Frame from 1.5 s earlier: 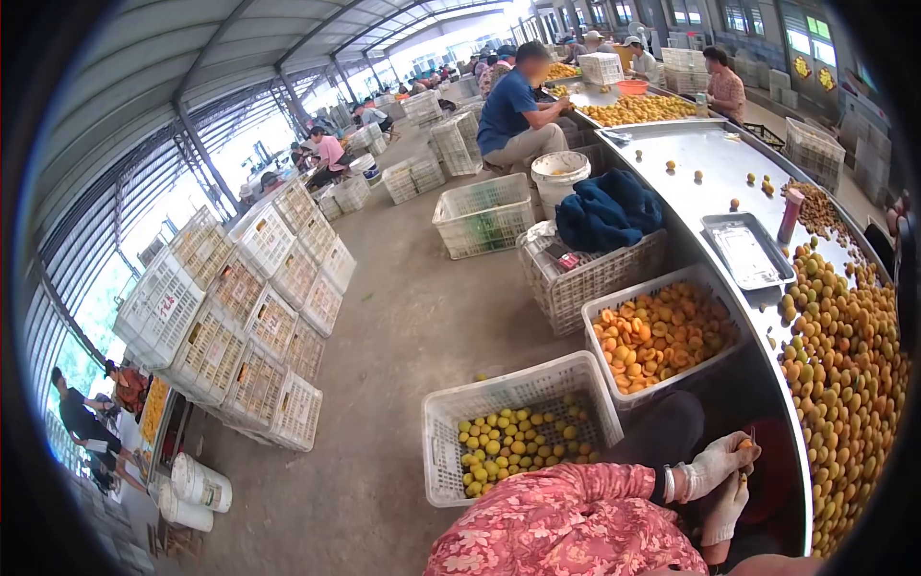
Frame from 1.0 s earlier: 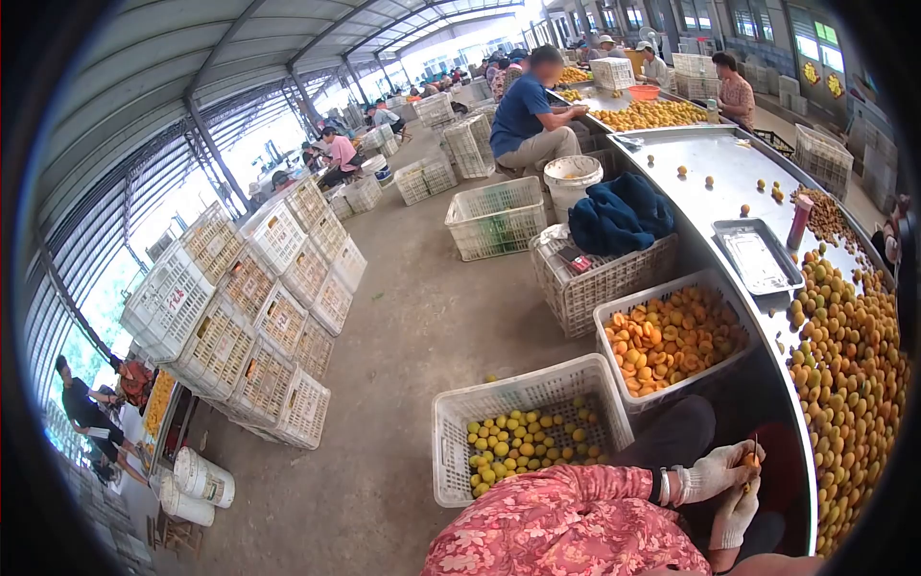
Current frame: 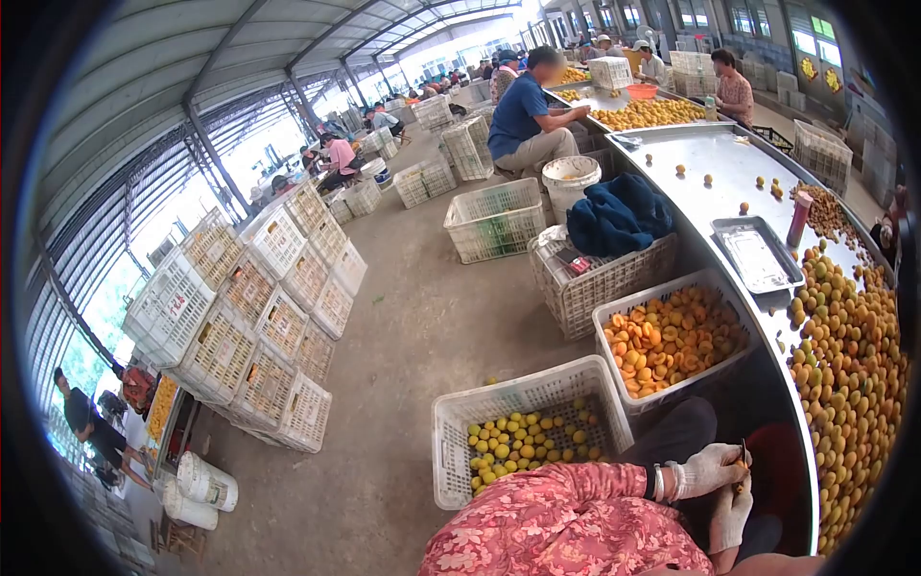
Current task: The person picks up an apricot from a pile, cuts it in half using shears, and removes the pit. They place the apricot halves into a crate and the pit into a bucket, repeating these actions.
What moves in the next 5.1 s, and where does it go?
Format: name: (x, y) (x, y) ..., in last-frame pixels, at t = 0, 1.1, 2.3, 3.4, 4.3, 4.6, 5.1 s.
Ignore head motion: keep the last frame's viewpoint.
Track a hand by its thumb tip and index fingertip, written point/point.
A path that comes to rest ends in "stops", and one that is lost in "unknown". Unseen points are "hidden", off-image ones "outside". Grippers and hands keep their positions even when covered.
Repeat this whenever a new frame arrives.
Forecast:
small red-handled knife: (743, 461) (772, 471) (746, 472) (795, 470) (782, 495) (767, 501) (752, 463)
orange apricot: (741, 467) (742, 467) (738, 480) (730, 481) (739, 502) (738, 502) (723, 478)
left hand: (744, 469)/(745, 468) (743, 467)/(747, 465) (737, 465)/(749, 467) (739, 459)/(750, 466) (738, 512)/(745, 501) (742, 501)/(741, 511) (738, 455)/(742, 468)
right hand: (729, 480)/(735, 461) (749, 476)/(752, 469) (732, 481)/(731, 481) (778, 464)/(775, 461) (809, 476)/(799, 474) (810, 480)/(800, 478) (745, 462)/(749, 452)

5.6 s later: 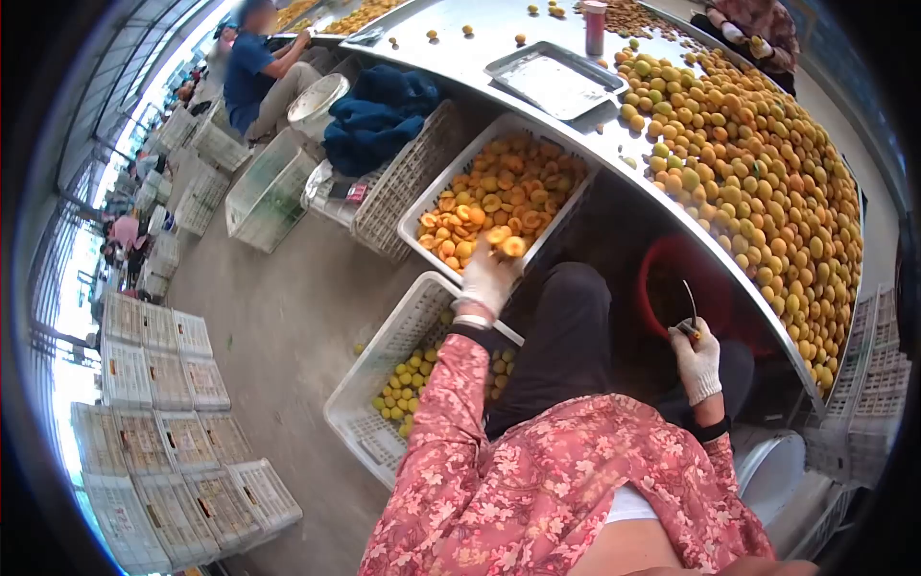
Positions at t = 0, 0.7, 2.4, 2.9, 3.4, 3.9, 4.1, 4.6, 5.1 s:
small red-handled knife: (692, 323) (792, 357) hidden (783, 358) (744, 320) (630, 330) (590, 352) (565, 382) (561, 428)
handful of whole apricots: hidden hidden hidden hidden (737, 221) (590, 423) (547, 445) (515, 490) (521, 486)
left hand: (506, 247)/(508, 243) (655, 141)/(655, 146) unknown
right hand: (673, 329)/(678, 334) (797, 340)/(782, 337) unknown

